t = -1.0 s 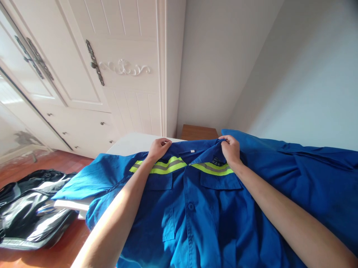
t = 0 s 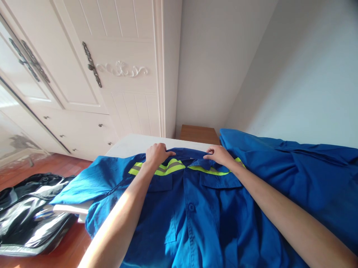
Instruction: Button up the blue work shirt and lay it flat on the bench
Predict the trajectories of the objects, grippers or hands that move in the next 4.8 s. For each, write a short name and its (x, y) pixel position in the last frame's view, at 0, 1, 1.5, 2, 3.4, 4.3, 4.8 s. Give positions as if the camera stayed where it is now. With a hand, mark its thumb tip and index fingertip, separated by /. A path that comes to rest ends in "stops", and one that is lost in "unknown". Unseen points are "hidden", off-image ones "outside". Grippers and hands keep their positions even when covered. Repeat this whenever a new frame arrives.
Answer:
left hand: (176, 152)/(167, 152) (166, 137)/(168, 148) (174, 155)/(170, 156) (170, 149)/(169, 146) (166, 149)/(168, 136) (161, 137)/(161, 144) (161, 140)/(156, 146)
right hand: (204, 156)/(207, 153) (211, 139)/(209, 142) (198, 147)/(193, 142) (177, 144)/(173, 146) (184, 138)/(181, 140) (195, 139)/(198, 134) (200, 148)/(202, 147)

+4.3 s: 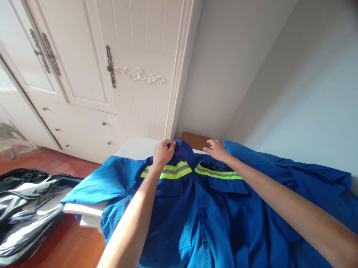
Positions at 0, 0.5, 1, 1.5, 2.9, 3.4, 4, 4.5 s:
left hand: (175, 143)/(174, 149) (175, 145)/(171, 151) (182, 149)/(172, 156) (177, 149)/(172, 152) (175, 155)/(174, 153) (183, 153)/(173, 161) (178, 149)/(178, 151) (178, 144)/(176, 148)
right hand: (204, 148)/(206, 143) (209, 156)/(210, 156) (228, 145)/(218, 149) (218, 158)/(215, 155) (217, 155)/(213, 151) (213, 159)/(211, 164) (211, 164)/(211, 164) (222, 154)/(216, 151)

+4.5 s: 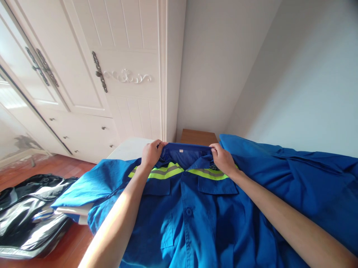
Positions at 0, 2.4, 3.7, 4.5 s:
blue work shirt with reflective stripes: (189, 216) (187, 199) (180, 204) (182, 198)
left hand: (166, 142)/(165, 147) (129, 158)/(127, 151) (152, 156)/(149, 146) (138, 144)/(139, 144)

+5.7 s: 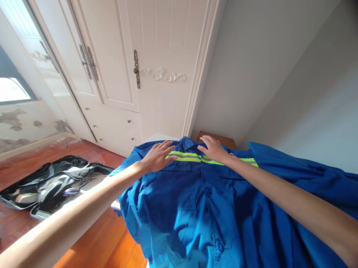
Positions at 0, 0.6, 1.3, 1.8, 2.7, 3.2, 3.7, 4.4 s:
blue work shirt with reflective stripes: (204, 203) (197, 201) (197, 205) (195, 206) (192, 205) (193, 221) (190, 219) (184, 226)
left hand: (174, 156)/(175, 146) (172, 153)/(168, 144) (188, 182)/(188, 169) (208, 209)/(204, 184) (199, 202)/(197, 179) (200, 208)/(201, 184) (112, 225)/(116, 213) (117, 265)/(121, 252)
right hand: (198, 147)/(198, 139) (229, 184)/(226, 169) (264, 265)/(247, 222) outside outside outside outside (186, 183)/(187, 169)

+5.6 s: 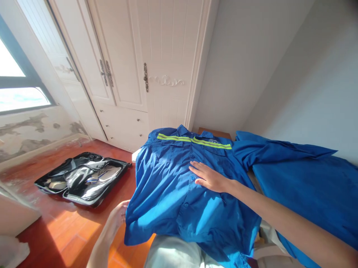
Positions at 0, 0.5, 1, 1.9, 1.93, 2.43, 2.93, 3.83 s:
blue work shirt with reflective stripes: (189, 182) (191, 180) (191, 170) (191, 167) (191, 168) stops
left hand: (130, 201)/(130, 200) (168, 156)/(164, 150) (171, 150)/(165, 143) (182, 158)/(179, 150) (182, 158)/(179, 150) (174, 155)/(173, 148) (172, 161)/(174, 152) (157, 196)/(164, 191)
right hand: (195, 181)/(188, 167) (203, 175)/(198, 161) (221, 153)/(221, 149) (205, 180)/(198, 166) (206, 182)/(198, 168) (226, 192)/(218, 172) (210, 197)/(205, 174) (202, 192)/(200, 172)

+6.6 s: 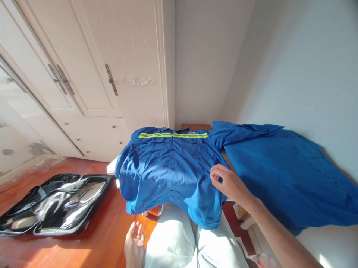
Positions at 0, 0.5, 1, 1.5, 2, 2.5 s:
left hand: (136, 228)/(134, 224) (134, 230)/(132, 226) (128, 213)/(124, 212) (179, 153)/(177, 147) (180, 160)/(177, 153) (210, 149)/(205, 140)
right hand: (213, 176)/(211, 180) (250, 184)/(262, 195) (258, 151)/(259, 149) (268, 117)/(266, 120) unknown

